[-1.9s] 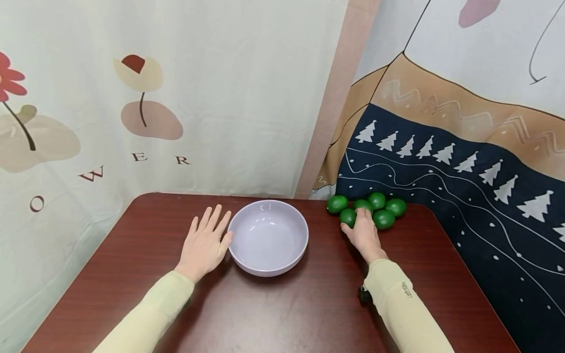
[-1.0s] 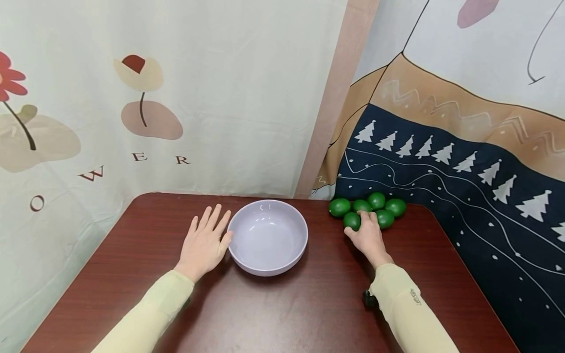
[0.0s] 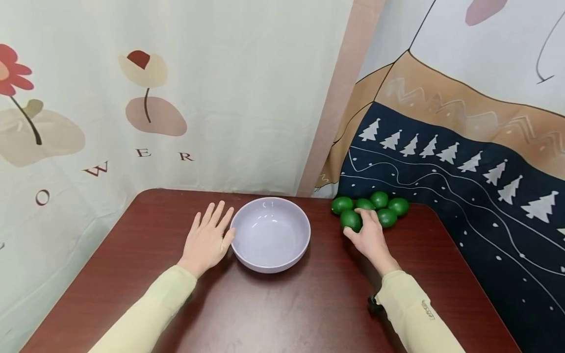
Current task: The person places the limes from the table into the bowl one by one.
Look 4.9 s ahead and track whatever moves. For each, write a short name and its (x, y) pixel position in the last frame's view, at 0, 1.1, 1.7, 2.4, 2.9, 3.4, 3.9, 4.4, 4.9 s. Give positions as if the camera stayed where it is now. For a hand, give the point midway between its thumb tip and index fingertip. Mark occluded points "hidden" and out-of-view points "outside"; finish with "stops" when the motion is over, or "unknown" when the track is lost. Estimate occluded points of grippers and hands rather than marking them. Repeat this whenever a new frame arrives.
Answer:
green lime: (350, 221) (331, 220) (320, 220) (308, 221) (301, 223) (293, 227) (285, 231) (279, 236) (274, 241)
right hand: (344, 219) (322, 219) (312, 218) (301, 220) (292, 223) (285, 227) (278, 231) (270, 236) (265, 241)

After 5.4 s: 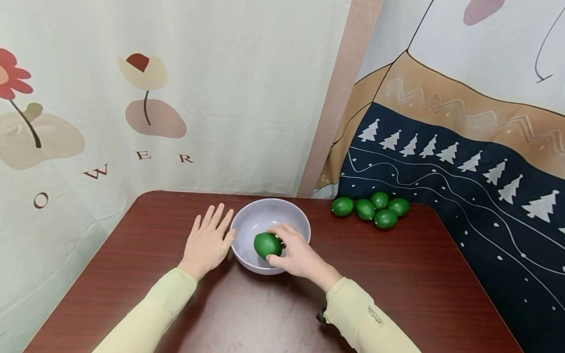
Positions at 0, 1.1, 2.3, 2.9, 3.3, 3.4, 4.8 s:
right hand: (259, 246) (254, 252) (255, 252) (256, 250) (260, 243) (262, 241) (301, 220)

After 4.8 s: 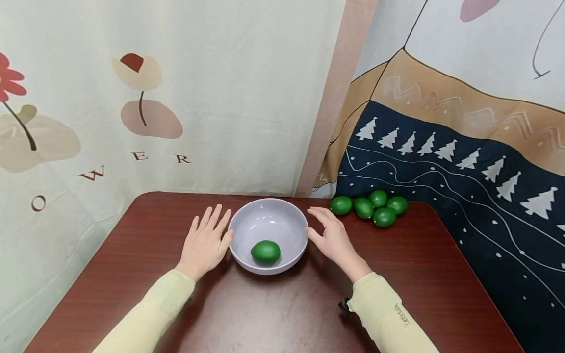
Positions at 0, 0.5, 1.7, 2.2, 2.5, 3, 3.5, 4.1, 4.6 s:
right hand: (299, 219) (310, 216) (328, 213) (330, 211) (330, 209) (332, 205) (333, 204) (331, 206) (324, 209)

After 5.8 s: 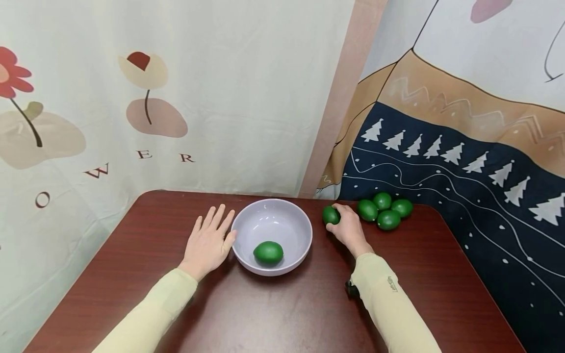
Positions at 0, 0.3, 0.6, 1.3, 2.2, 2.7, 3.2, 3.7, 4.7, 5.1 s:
green lime: (332, 216) (333, 216) (333, 217) (335, 217) (335, 213) (333, 212) (331, 211) (327, 210) (319, 208) (317, 208)
right hand: (323, 215) (325, 217) (325, 216) (328, 216) (328, 212) (326, 210) (325, 209) (321, 208) (311, 207) (309, 206)

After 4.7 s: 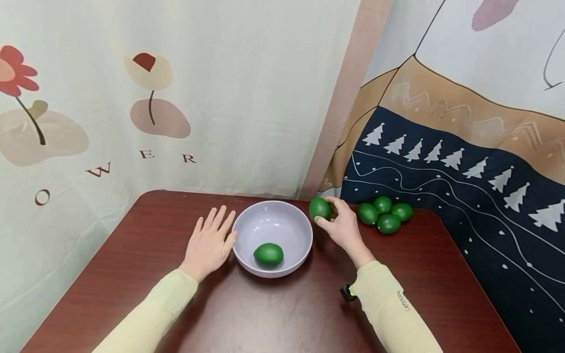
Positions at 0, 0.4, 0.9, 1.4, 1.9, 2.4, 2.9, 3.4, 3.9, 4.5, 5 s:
green lime: (320, 210) (317, 210) (315, 210) (311, 210) (306, 211) (302, 211) (295, 213) (287, 215) (279, 218) (271, 223) (264, 227)
right hand: (312, 209) (310, 209) (307, 209) (304, 210) (298, 210) (294, 210) (287, 212) (278, 215) (270, 218) (262, 222) (254, 225)

